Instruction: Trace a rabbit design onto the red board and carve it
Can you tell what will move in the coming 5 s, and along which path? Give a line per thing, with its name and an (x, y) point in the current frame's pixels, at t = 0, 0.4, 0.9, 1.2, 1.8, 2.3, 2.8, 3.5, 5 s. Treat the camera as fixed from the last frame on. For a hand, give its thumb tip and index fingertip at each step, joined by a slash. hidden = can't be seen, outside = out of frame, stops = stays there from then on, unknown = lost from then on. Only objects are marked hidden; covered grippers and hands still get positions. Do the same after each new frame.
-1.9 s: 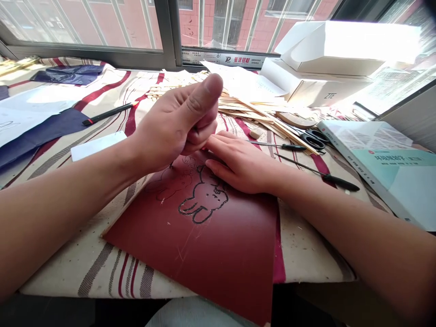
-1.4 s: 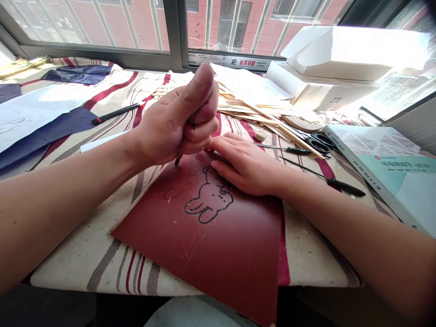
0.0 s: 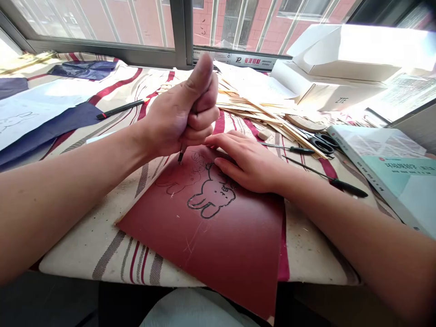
wooden-handled carving knife: (192, 118) (194, 118) (196, 118) (194, 117) (188, 113) (240, 72) (224, 91) (224, 114) (231, 111)
red board with rabbit drawings: (211, 217) (211, 217) (211, 217) (211, 217) (211, 217) (210, 215) (265, 219) (258, 209) (258, 209)
left hand: (215, 43)/(202, 106) (228, 52)/(201, 112) (220, 59)/(206, 111) (218, 54)/(199, 109) (223, 111)/(192, 124) (153, 177)/(193, 137) (205, 189)/(221, 143) (190, 219)/(215, 154) (222, 193)/(221, 148)
right hand: (216, 161)/(203, 149) (217, 161)/(203, 149) (215, 161)/(203, 151) (218, 161)/(203, 149) (221, 116)/(205, 111) outside/(224, 67) (191, 40)/(196, 69) (215, 25)/(219, 106) (223, 11)/(233, 100)

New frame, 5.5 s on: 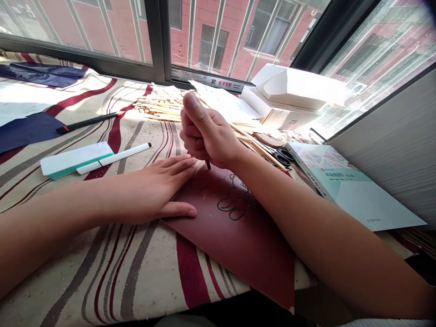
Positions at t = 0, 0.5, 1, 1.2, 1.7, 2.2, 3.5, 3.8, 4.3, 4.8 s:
wooden-handled carving knife: (200, 138) (193, 147) (203, 136) (205, 135) (192, 148) (205, 139) (212, 133) (207, 134) (196, 141) (200, 138)
right hand: (177, 69)/(200, 132) (163, 85)/(193, 139) (185, 74)/(198, 127) (181, 70)/(202, 130) (161, 86)/(190, 139) (179, 82)/(201, 126) (198, 68)/(214, 124) (195, 69)/(206, 126) (160, 87)/(192, 135) (172, 79)/(195, 131)

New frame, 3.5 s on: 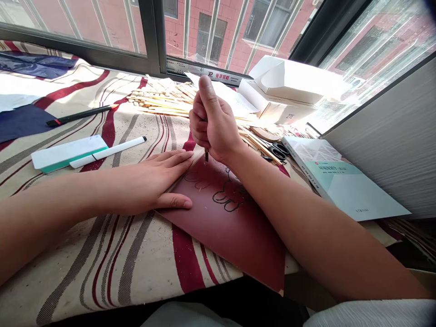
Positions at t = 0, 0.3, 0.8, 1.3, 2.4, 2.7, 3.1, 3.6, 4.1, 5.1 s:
wooden-handled carving knife: (206, 125) (201, 127) (191, 134) (194, 131) (202, 127) (203, 126) (211, 126) (203, 129) (202, 128) (193, 133)
right hand: (190, 57)/(209, 117) (187, 58)/(201, 119) (152, 78)/(186, 128) (164, 69)/(190, 124) unknown

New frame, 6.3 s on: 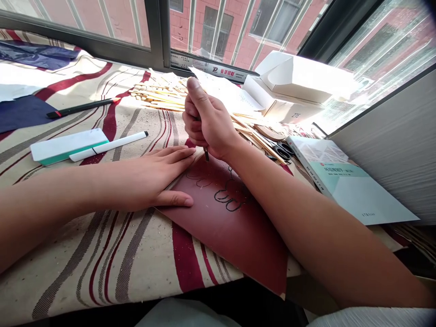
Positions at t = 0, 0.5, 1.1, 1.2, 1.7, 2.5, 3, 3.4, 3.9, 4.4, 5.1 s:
wooden-handled carving knife: (201, 124) (196, 129) (191, 132) (196, 129) (192, 129) (202, 127) (206, 124) (205, 126) (188, 134) (194, 126) (213, 136)
left hand: (196, 197)/(196, 156) (197, 198)/(197, 156) (198, 198)/(199, 157) (198, 198)/(199, 157) (198, 199)/(199, 156) (198, 198)/(196, 157) (197, 201)/(196, 158) (196, 201)/(196, 158) (173, 229)/(200, 157) stops
right hand: (180, 55)/(198, 114) (163, 60)/(192, 117) (150, 70)/(186, 125) (158, 60)/(190, 122) (155, 65)/(188, 121) (187, 73)/(201, 115) (198, 59)/(207, 114) (194, 60)/(204, 115) (145, 71)/(185, 127) (173, 76)/(193, 120) (216, 100)/(217, 117)

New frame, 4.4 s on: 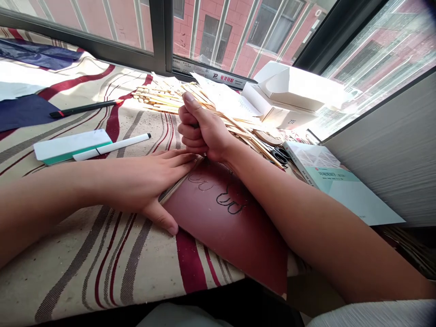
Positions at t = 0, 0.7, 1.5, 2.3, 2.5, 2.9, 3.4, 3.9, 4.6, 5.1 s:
wooden-handled carving knife: (198, 130) (215, 140) (210, 130) (208, 131) (207, 130) (216, 129) (208, 130) (208, 129) (206, 133) (221, 124)
left hand: (178, 227)/(205, 158) (177, 227)/(197, 159) (180, 226)/(197, 159) (178, 232)/(197, 159) (177, 226)/(197, 158) (179, 227)/(196, 158) (179, 228)/(196, 159) (178, 230)/(200, 160) stops
right hand: (180, 82)/(197, 123) (218, 105)/(219, 122) (208, 67)/(212, 120) (201, 86)/(209, 122) (200, 82)/(207, 121) (215, 75)/(217, 117) (204, 71)/(209, 120) (200, 73)/(209, 120) (199, 75)/(210, 123) (202, 129)/(221, 137)

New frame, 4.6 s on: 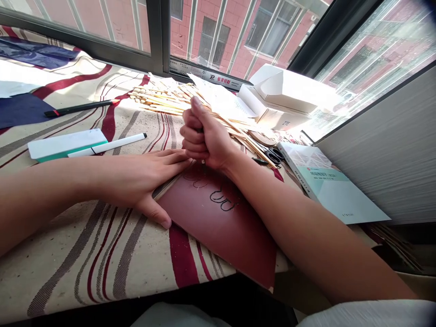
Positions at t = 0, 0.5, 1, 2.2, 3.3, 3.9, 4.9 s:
wooden-handled carving knife: (200, 134) (215, 126) (217, 130) (234, 117) (226, 124) (211, 130) (213, 132)
red board with rabbit drawings: (223, 213) (222, 210) (220, 208) (220, 200) (216, 203) stops
left hand: (170, 226)/(198, 159) (167, 220)/(197, 160) (155, 191)/(182, 162) (198, 260)/(228, 234) (205, 199)/(192, 155) (203, 197)/(192, 153) (202, 196)/(193, 153)
right hand: (192, 79)/(204, 124) (197, 130)/(215, 138) (207, 133)/(223, 140) (239, 57)/(239, 106) (221, 64)/(228, 114) (184, 88)/(207, 119) (188, 87)/(205, 120)

